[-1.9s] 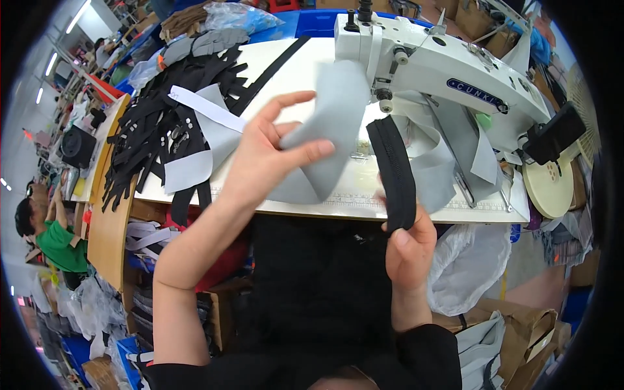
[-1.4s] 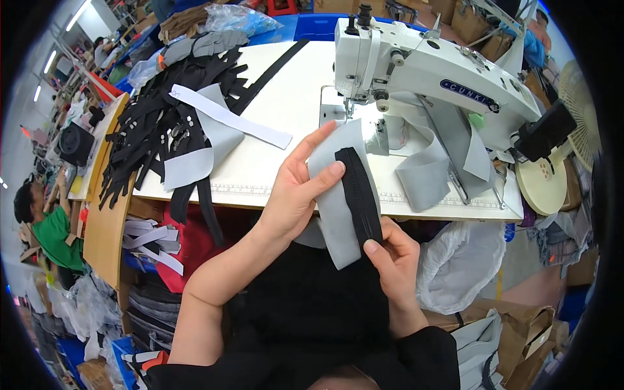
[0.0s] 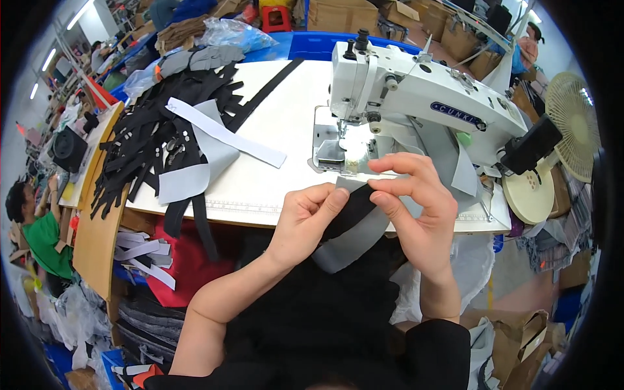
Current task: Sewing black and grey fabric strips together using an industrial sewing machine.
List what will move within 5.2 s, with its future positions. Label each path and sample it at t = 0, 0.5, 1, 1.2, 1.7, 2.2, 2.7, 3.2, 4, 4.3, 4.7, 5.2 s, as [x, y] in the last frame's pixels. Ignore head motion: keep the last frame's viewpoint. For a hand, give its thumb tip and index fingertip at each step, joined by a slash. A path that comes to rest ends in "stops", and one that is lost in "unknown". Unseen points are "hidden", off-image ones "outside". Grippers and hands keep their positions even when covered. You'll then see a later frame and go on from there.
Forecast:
grey fabric strip: [356, 242] [365, 235] [359, 217] [359, 213] [364, 204] [362, 188] [362, 186] [363, 187] [348, 178] stops
black zipper with metal pulls: [351, 213] [356, 214] [347, 206] [341, 206] [344, 199] [345, 190] [346, 188] [347, 191] [342, 156] stops
black strip with white backing: [226, 136] [226, 136] [226, 136] [226, 136] [226, 136] [226, 136] [226, 136] [226, 136] [229, 130] [243, 143] [262, 204] [322, 229]
left hand: [344, 193]/[356, 198] [361, 198]/[362, 207] [355, 201]/[358, 203] [350, 194]/[353, 188] [339, 191]/[338, 180] [343, 183]/[347, 178] [341, 185]/[346, 178] [342, 184]/[346, 179] [254, 171]/[271, 175] [248, 155]/[254, 158] [238, 145]/[251, 151] [328, 214]/[329, 221]
right hand: [374, 198]/[376, 188] [366, 190]/[367, 183] [364, 191]/[368, 186] [362, 188]/[368, 185] [357, 168]/[363, 171] [352, 148]/[359, 149] [355, 153]/[368, 150] [356, 150]/[367, 145] [283, 162]/[285, 170] [285, 225]/[284, 229] [325, 305]/[328, 302] [338, 200]/[342, 198]

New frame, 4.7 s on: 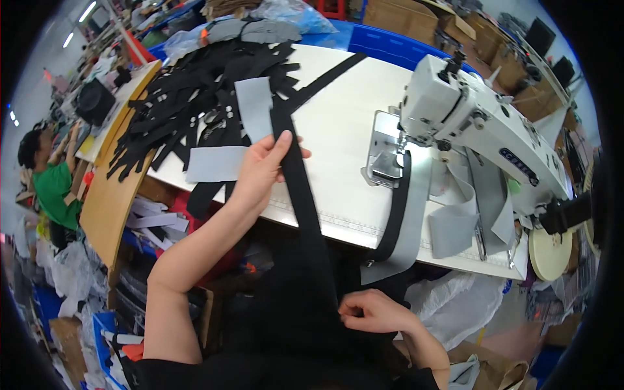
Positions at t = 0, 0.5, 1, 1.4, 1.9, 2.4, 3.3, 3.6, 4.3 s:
black strip with white backing: [304, 205] [367, 248] [336, 230] [348, 222] [394, 238] [363, 234] [379, 219] [383, 225] [385, 218]
left hand: [289, 133]/[301, 143] [376, 233]/[374, 239] [347, 192]/[344, 203] [362, 199]/[352, 210] [399, 227]/[390, 227] [370, 208]/[362, 216] [379, 164]/[379, 158] [380, 177]/[385, 169] [379, 183]/[387, 171]
right hand: [342, 318]/[345, 314] [389, 221]/[391, 218] [422, 288]/[424, 294] [437, 268]/[446, 257] [386, 254]/[406, 260] [371, 224]/[383, 213] [392, 189]/[394, 189] [394, 186]/[397, 186] [396, 182]/[404, 184]

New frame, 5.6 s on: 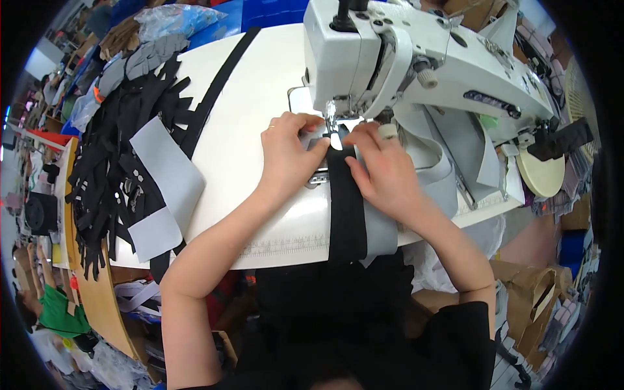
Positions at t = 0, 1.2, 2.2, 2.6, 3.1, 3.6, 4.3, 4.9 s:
grey fabric strip: [381, 229] [378, 229] [378, 227] [379, 226] [379, 222] [376, 209] stops
black strip with white backing: [342, 219] [327, 219] [337, 219] [339, 218] [340, 213] [340, 212] [342, 216] [330, 219]
left hand: [323, 142]/[319, 130] [319, 136]/[313, 136] [324, 166]/[322, 160] [329, 181]/[327, 159] [333, 185]/[326, 160] [333, 185]/[328, 159] [327, 170]/[327, 159] [316, 157]/[319, 157]
right hand: [354, 163]/[351, 146] [353, 174]/[335, 159] [354, 170]/[352, 164] [354, 169]/[348, 160] [354, 170]/[347, 160] [371, 142]/[371, 126] [374, 164]/[377, 152] [333, 267]/[346, 263]

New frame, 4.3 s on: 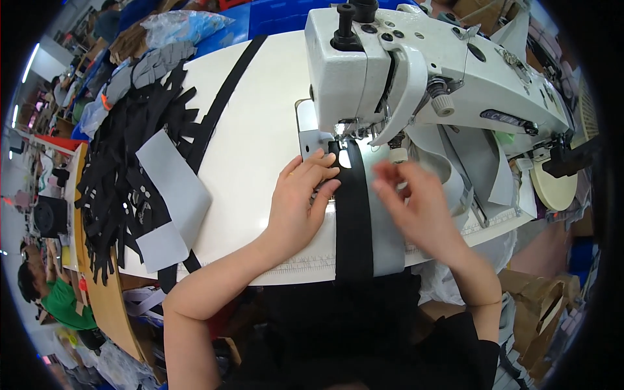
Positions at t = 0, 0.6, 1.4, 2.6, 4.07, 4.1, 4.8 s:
grey fabric strip: [387, 234] [387, 234] [384, 242] [386, 225] [387, 266] [388, 270] [391, 283]
black zipper with metal pulls: [366, 229] [366, 229] [353, 239] [370, 240] [366, 267] [366, 271] [366, 281]
black strip with white backing: [349, 234] [337, 237] [349, 275] stops
left hand: [334, 186]/[334, 174] [323, 173]/[326, 172] [336, 282]/[330, 273] [368, 270]/[362, 257] [370, 325]/[368, 322] [371, 325]/[369, 322] [370, 325]/[368, 317]
right hand: [383, 181]/[386, 168] [339, 283]/[352, 279] [338, 303]/[334, 311] [382, 295]/[381, 288] [368, 347]/[375, 335] [366, 351]/[375, 337] [375, 348]/[372, 349]

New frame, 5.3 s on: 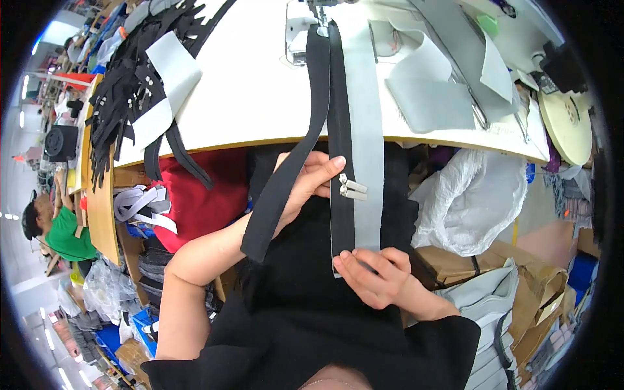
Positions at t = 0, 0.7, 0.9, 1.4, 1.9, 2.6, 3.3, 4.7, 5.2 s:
grey fabric strip: [366, 132] [362, 130] [366, 130] [366, 126] [367, 124] [375, 126] [369, 118] [363, 87] [362, 76]
black zipper with metal pulls: [340, 136] [338, 131] [339, 136] [339, 133] [340, 136] [350, 138] [344, 124] [341, 96] [340, 81]
black strip with white backing: [308, 144] [308, 144] [308, 141] [322, 103] [331, 109] [338, 112] [328, 113] [323, 116] [326, 107]
left hand: [340, 160]/[341, 168] [335, 145]/[337, 153] [324, 163]/[322, 164] [304, 59]/[306, 49] [311, 63]/[321, 54] [317, 61]/[325, 52] [314, 61]/[324, 49] [312, 62]/[322, 49] [313, 71]/[330, 57]
right hand: [347, 264]/[344, 261] [344, 266]/[337, 261] [340, 261]/[336, 257] [337, 261]/[330, 253] [334, 256]/[324, 249] [335, 256]/[325, 248] [335, 250]/[321, 239] [328, 192]/[322, 180] [334, 179]/[327, 162]

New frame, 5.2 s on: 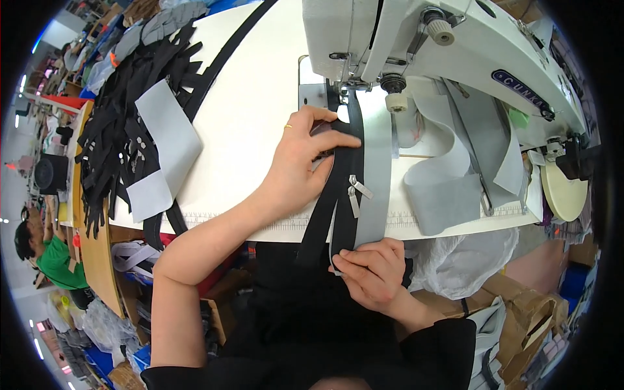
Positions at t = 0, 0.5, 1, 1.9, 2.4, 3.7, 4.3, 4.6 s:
grey fabric strip: [376, 161] [375, 163] [376, 154] [379, 151] [379, 149] [380, 149] [378, 143] [379, 136]
black zipper with metal pulls: [353, 166] [353, 164] [354, 159] [358, 152] [356, 148] [359, 150] [357, 145] [357, 131]
black strip with white backing: [332, 180] [332, 175] [335, 169] [341, 168] [316, 155] [339, 164] [339, 157] [339, 150]
left hand: [326, 156]/[345, 141] [322, 143]/[331, 130] [328, 143]/[342, 133] [324, 154]/[341, 142] [319, 138]/[328, 127] [326, 140]/[331, 131] stops
right hand: [341, 268]/[338, 260] [336, 268]/[337, 259] [338, 265]/[339, 257] [347, 254]/[346, 243] [354, 252]/[350, 245] [354, 255]/[350, 245] [352, 250]/[349, 241] [353, 230]/[348, 221]

